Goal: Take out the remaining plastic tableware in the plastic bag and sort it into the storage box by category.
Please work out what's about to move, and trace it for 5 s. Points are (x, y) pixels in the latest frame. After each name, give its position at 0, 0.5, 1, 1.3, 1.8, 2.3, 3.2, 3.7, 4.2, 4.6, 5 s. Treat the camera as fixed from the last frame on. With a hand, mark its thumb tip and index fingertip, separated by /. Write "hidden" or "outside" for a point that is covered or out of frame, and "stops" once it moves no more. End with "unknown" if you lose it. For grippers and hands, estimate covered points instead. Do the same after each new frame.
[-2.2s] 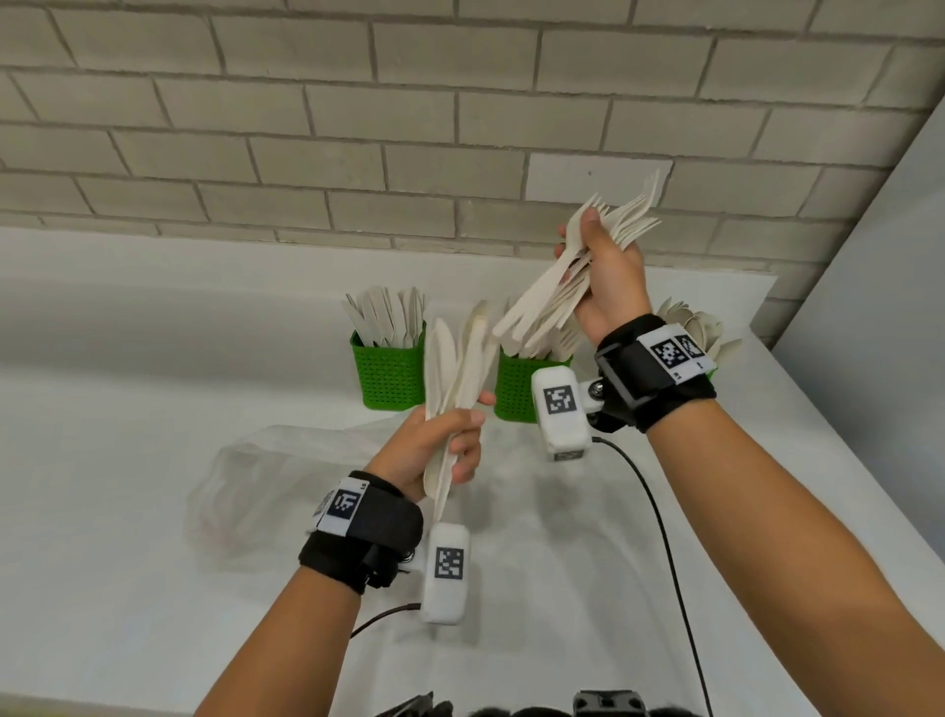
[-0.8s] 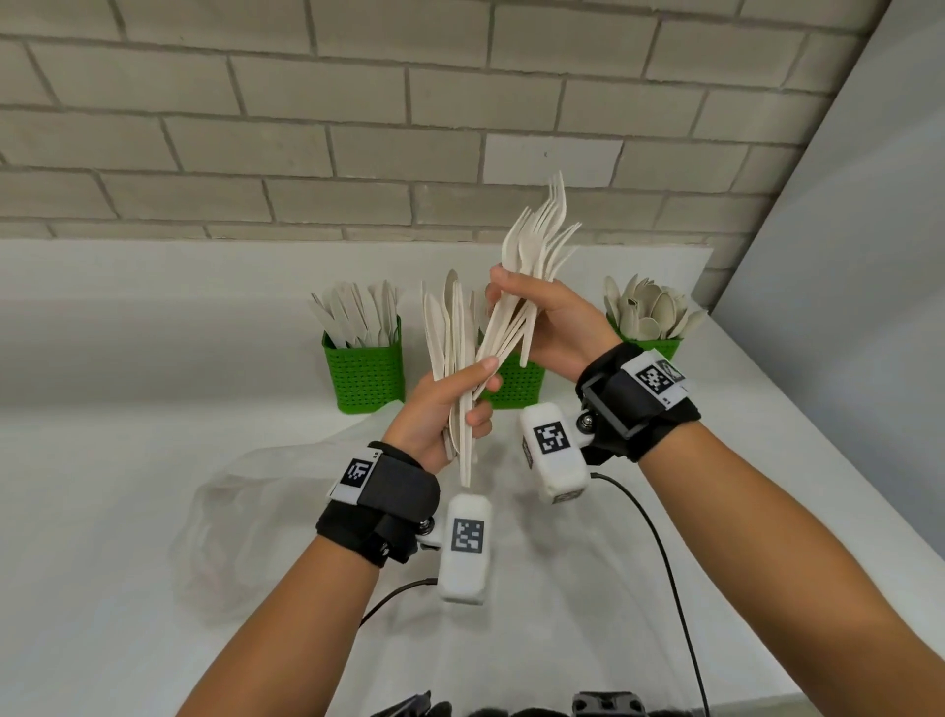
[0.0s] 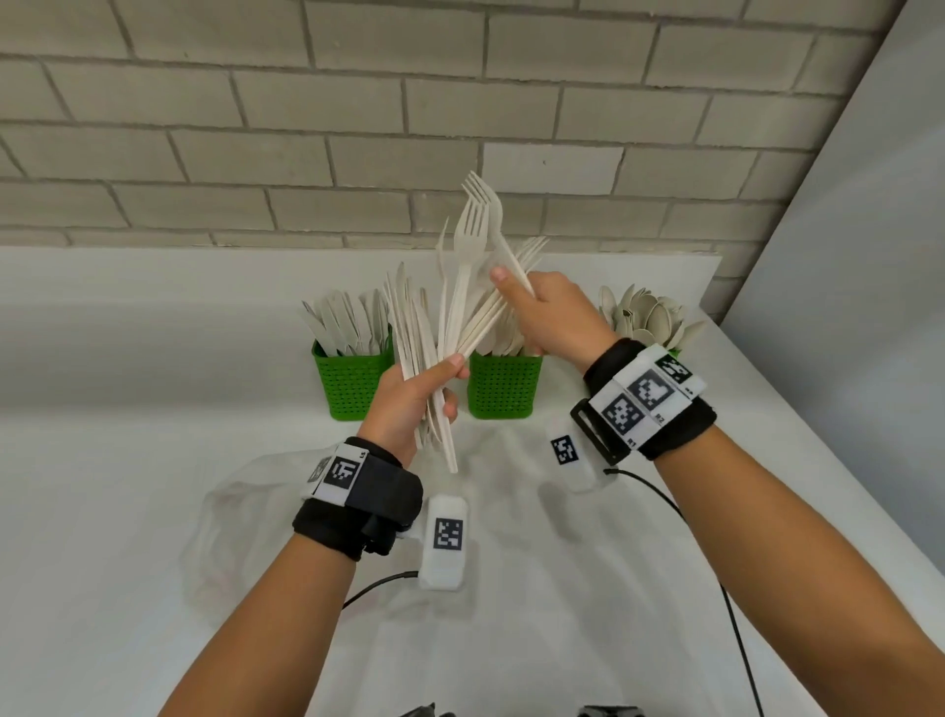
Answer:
bunch of white plastic forks: (472, 281) (437, 280) (453, 287) (464, 285) (497, 277) (642, 210) (599, 274) (606, 283) (531, 290) (519, 288) (513, 290)
bunch of white plastic spoons and mixed cutlery: (422, 362) (399, 353) (434, 363) (432, 364) (432, 361) (422, 321) (446, 345) (450, 335) (450, 343) (453, 340) (452, 333)
left hand: (459, 356)/(463, 363) (437, 335)/(437, 335) (472, 346)/(481, 347) (474, 351)/(481, 359) (473, 354)/(480, 353) (456, 331)/(444, 332) (480, 350)/(471, 350) stops
right hand: (494, 260)/(505, 316) (496, 281)/(460, 282) (447, 306)/(436, 300) (430, 317)/(435, 320) (455, 281)/(463, 295) (610, 198)/(602, 216) (574, 262)/(565, 290) (578, 263)/(567, 291) (487, 286)/(490, 296) (480, 302)/(485, 305) (470, 308)/(484, 311)

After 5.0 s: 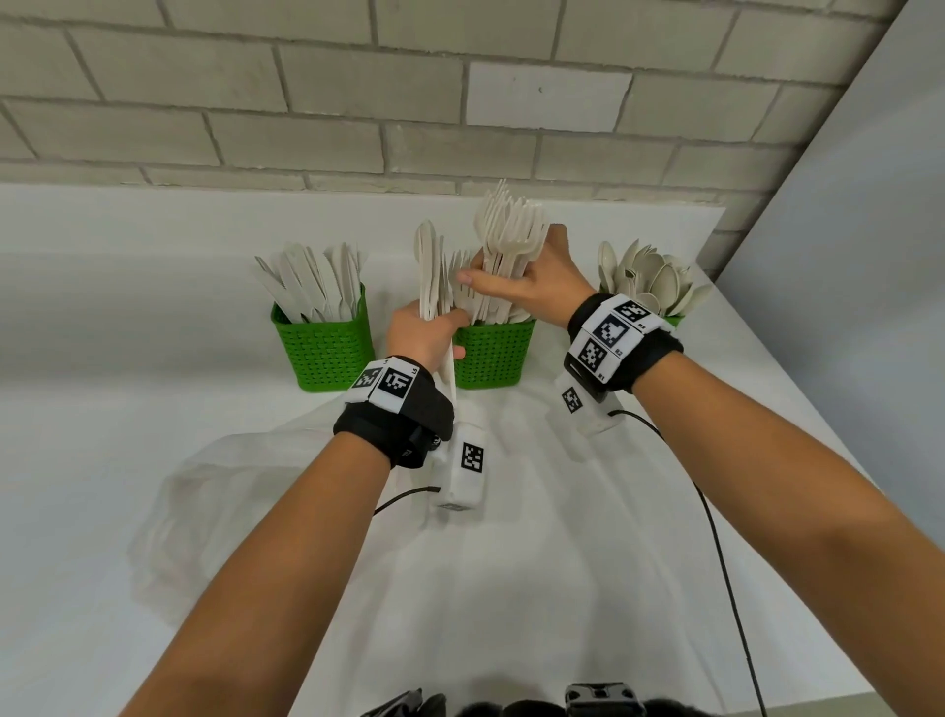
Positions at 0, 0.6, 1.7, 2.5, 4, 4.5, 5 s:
bunch of white plastic spoons and mixed cutlery: (434, 296) (435, 300) (429, 308) (407, 292) (264, 351) (174, 310) (151, 290)
few white plastic knives: hidden hidden hidden hidden (374, 264) (331, 332) (359, 345)
left hand: (466, 313)/(457, 308) (468, 313)/(459, 308) (464, 316)/(456, 318) (441, 286)/(439, 290) (289, 306)/(298, 330) (177, 264)/(212, 282) (150, 239)/(160, 251)
right hand: (456, 269)/(471, 272) (467, 284)/(441, 238) (475, 246)/(464, 210) (486, 273)/(468, 242) (312, 297)/(288, 280) (244, 340)/(279, 369) (292, 381)/(301, 384)

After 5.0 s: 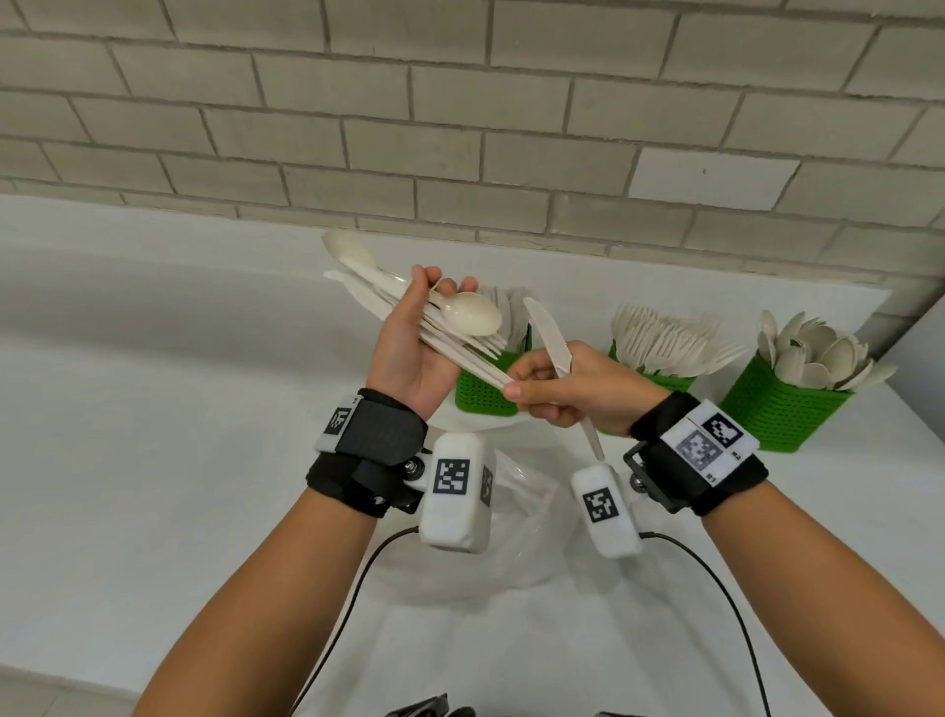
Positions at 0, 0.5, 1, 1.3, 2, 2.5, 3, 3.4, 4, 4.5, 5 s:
bunch of white plastic spoons and mixed cutlery: (418, 306) (369, 288) (468, 305) (463, 295) (453, 337) (398, 326) (437, 337) (465, 315) (606, 353) (552, 360) (609, 360)
few white plastic knives: (563, 370) (527, 362) (550, 360) (581, 326) (548, 245) (522, 247) hidden hidden hidden hidden hidden
single white plastic fork: hidden hidden hidden hidden hidden hidden hidden hidden hidden (707, 249) (705, 268)
left hand: (423, 269)/(437, 278) (372, 260)/(384, 279) (521, 300)/(522, 321) (497, 261)/(518, 296) (474, 310)/(483, 320) (439, 332)/(423, 325) (472, 340)/(456, 331) (491, 337)/(494, 318) (651, 336)/(624, 357) (574, 349)/(579, 356) (672, 395)/(631, 357)
right hand: (502, 391)/(510, 395) (547, 384)/(551, 404) (537, 371)/(544, 393) (522, 327)/(544, 332) (504, 229)/(486, 253) (488, 233)/(502, 277) (486, 302)/(498, 244) (485, 323)/(464, 330) (634, 326)/(618, 336) (699, 278)/(782, 162) (683, 301)/(744, 178)

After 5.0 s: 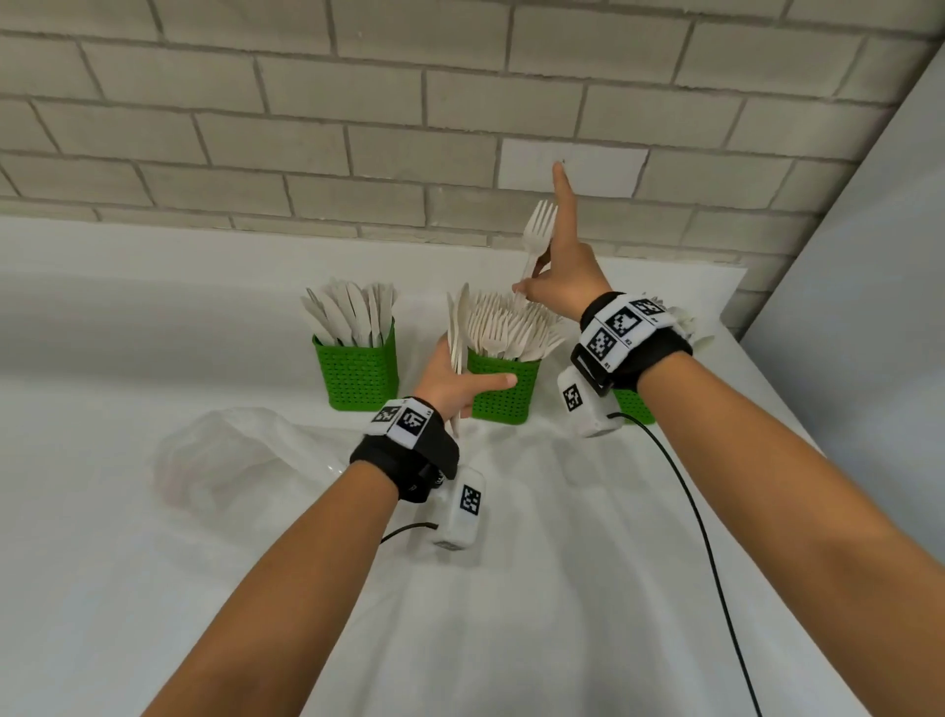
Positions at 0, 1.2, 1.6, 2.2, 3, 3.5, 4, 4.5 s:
bunch of white plastic spoons and mixed cutlery: (458, 349) (461, 339) (460, 337) (460, 338) (459, 338) (436, 329) (388, 299) (223, 317)
single white plastic fork: (533, 254) (532, 256) (582, 196) (555, 318) hidden hidden hidden hidden
single white plastic knife: hidden hidden hidden hidden hidden hidden (411, 263) (298, 280)
left hand: (513, 379)/(483, 344) (512, 365)/(491, 334) (510, 367)/(491, 334) (517, 365)/(494, 334) (519, 360)/(494, 332) (475, 337)/(459, 313) (415, 293)/(432, 303) (270, 327)/(316, 338)
right hand: (518, 288)/(556, 167) (527, 229)/(531, 227) (590, 163)/(608, 160) (555, 307)/(560, 311) (540, 310)/(533, 276) (507, 292)/(495, 267) (384, 249)/(401, 269) (286, 288)/(267, 248)

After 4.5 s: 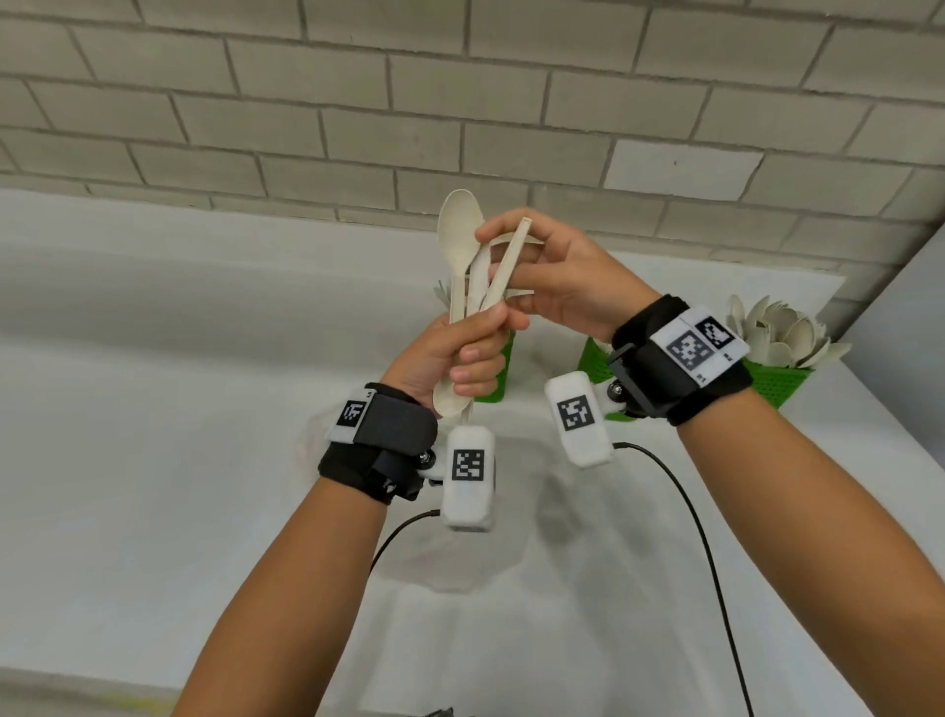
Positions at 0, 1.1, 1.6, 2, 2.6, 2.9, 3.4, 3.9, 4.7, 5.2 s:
bunch of white plastic spoons and mixed cutlery: (459, 300) (431, 313) (515, 326) (680, 357) (873, 322) (843, 306) (847, 294) (855, 275) (890, 265) (817, 302)
left hand: (516, 311)/(533, 324) (423, 286)/(451, 302) (524, 312)/(553, 301) (688, 344)/(709, 342) (860, 389)/(846, 359) (841, 362)/(824, 344) (840, 362)/(802, 321) (928, 351)/(851, 282) (815, 385)/(719, 293) (792, 383)/(745, 335)
right hand: (492, 276)/(482, 238) (499, 285)/(485, 240) (546, 348)/(511, 341) (751, 370)/(730, 356) (868, 320)/(865, 338) (841, 301)/(824, 311) (863, 286)/(911, 233) (862, 265)/outside (876, 270)/(873, 276) (805, 310)/(817, 308)

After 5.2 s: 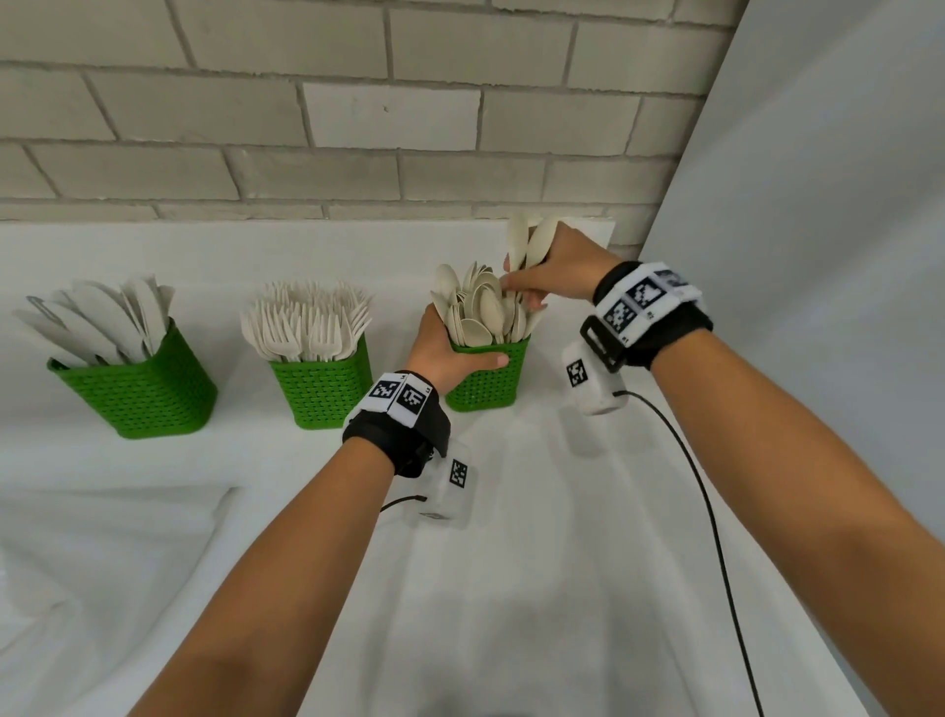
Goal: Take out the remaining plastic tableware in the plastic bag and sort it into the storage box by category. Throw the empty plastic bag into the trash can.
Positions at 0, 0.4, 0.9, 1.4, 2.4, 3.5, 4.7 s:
bunch of white plastic spoons and mixed cutlery: (524, 263) (515, 286) hidden hidden hidden hidden hidden
translucent white plastic bag: (81, 584) (81, 584) (81, 584) (81, 584) (81, 584) outside outside
left hand: (509, 359)/(471, 309) (504, 358)/(471, 310) (502, 360)/(465, 309) (518, 356)/(469, 311) outside outside outside
right hand: (500, 277)/(508, 273) (487, 219)/(485, 168) (491, 259)/(474, 273) (494, 271)/(478, 262) outside/(57, 527) outside outside

